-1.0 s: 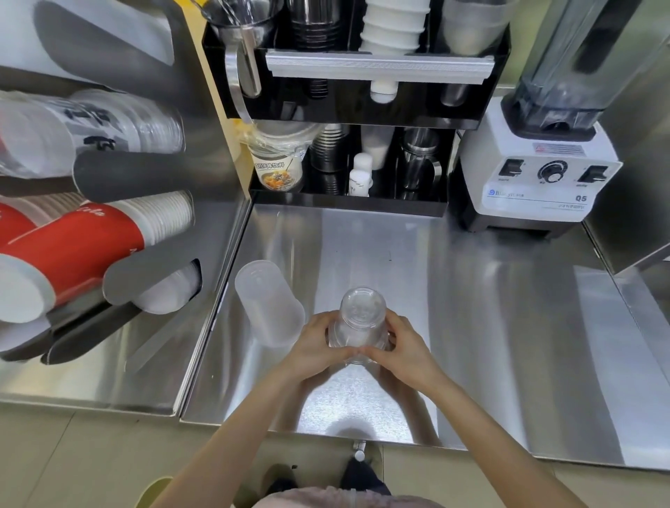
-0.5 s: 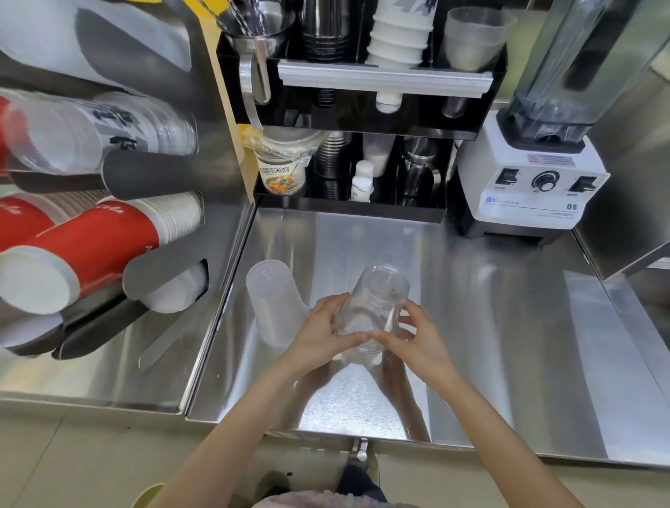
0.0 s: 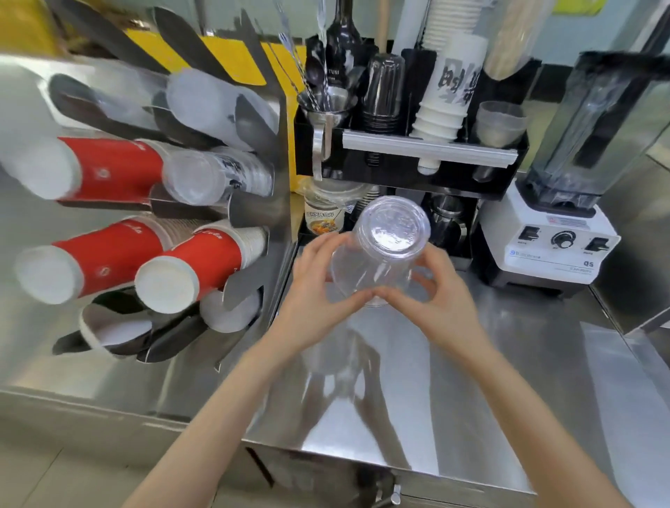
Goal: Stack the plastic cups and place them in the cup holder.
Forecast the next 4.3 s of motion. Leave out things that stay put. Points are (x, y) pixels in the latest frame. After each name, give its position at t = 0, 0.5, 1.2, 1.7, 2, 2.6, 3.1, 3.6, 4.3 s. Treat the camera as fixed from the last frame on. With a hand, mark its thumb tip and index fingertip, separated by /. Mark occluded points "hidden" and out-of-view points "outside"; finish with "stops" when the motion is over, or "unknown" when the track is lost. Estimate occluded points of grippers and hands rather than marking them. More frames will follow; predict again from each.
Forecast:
clear plastic cup: (379, 249) (256, 202) (184, 153) (181, 173) (196, 162) (186, 180) (194, 176) stops
frosted plastic cup: (325, 351) (325, 351) (325, 351) (325, 351) (325, 351) (325, 351) (325, 351) (325, 351) (329, 329)
left hand: (375, 289)/(355, 233) (247, 249)/(217, 181) (194, 191)/(156, 134) (187, 203)/(157, 145) (193, 196)/(174, 143) (193, 209)/(176, 148) (176, 177)/(162, 106) (294, 258)/(298, 193) (336, 333)/(322, 279)
right hand: (373, 287)/(393, 235) (228, 253)/(258, 176) (175, 190)/(196, 121) (171, 203)/(189, 134) (183, 199)/(204, 126) (183, 198)/(172, 135) (240, 201)/(238, 140) (324, 303)/(344, 244) (330, 365)/(347, 324)

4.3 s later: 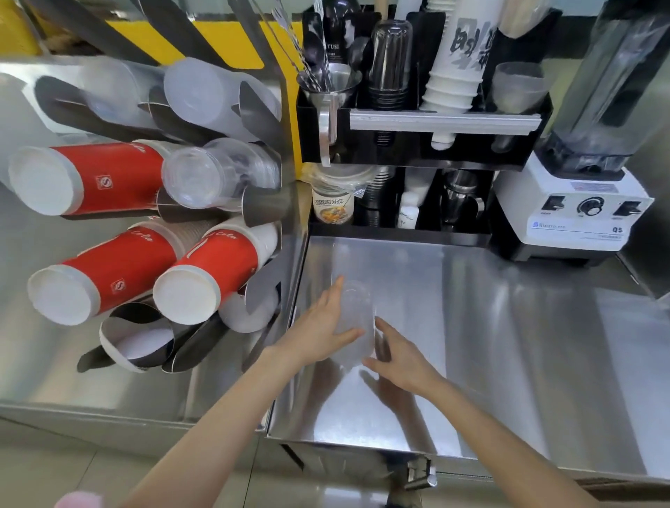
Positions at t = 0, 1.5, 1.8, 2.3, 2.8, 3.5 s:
frosted plastic cup: (354, 323) (276, 184) (181, 116) (108, 41) (149, 39) (180, 82)
left hand: (364, 327)/(343, 272) (279, 227)/(225, 97) (156, 152)/outside (82, 72)/outside (131, 63)/outside (200, 111)/(164, 69)
right hand: (358, 359)/(371, 315) (336, 194)/(331, 183) (276, 128)/(272, 116) (222, 52)/(219, 31) (230, 44)/(225, 34) (214, 86)/(183, 41)

